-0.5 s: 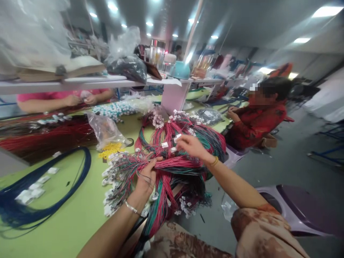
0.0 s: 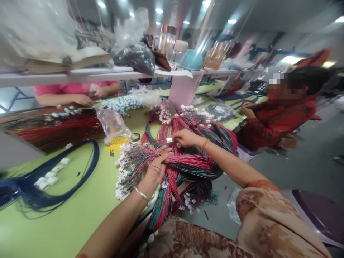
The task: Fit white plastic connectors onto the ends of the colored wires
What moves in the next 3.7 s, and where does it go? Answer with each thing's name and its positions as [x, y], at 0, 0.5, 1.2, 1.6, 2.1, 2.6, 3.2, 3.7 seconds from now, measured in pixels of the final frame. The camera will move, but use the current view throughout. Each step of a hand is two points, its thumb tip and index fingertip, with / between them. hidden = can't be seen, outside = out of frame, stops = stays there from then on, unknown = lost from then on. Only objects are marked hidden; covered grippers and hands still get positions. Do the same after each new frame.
bundle of red and green wires with white connectors: [161, 156] [163, 158] [166, 162] [166, 161] [167, 162] [168, 161] [166, 160] [130, 157]
white plastic connector: [169, 140] [175, 154] [178, 161] [178, 161] [179, 162] [179, 161] hidden hidden
white plastic connector: hidden [180, 139] [188, 141] [186, 137] [192, 141] [193, 137] [181, 146] [181, 146]
left hand: [169, 155]/[167, 150] [173, 156]/[170, 152] [174, 158]/[172, 154] [173, 158]/[171, 154] [175, 158]/[174, 155] [175, 158]/[173, 155] [169, 158]/[167, 156] [101, 161]/[99, 155]
right hand: [177, 137]/[173, 139] [184, 140]/[175, 136] [191, 141]/[190, 139] [189, 135]/[191, 135] [195, 137]/[196, 139] [197, 135]/[202, 136] [198, 147]/[199, 139] [186, 158]/[181, 152]

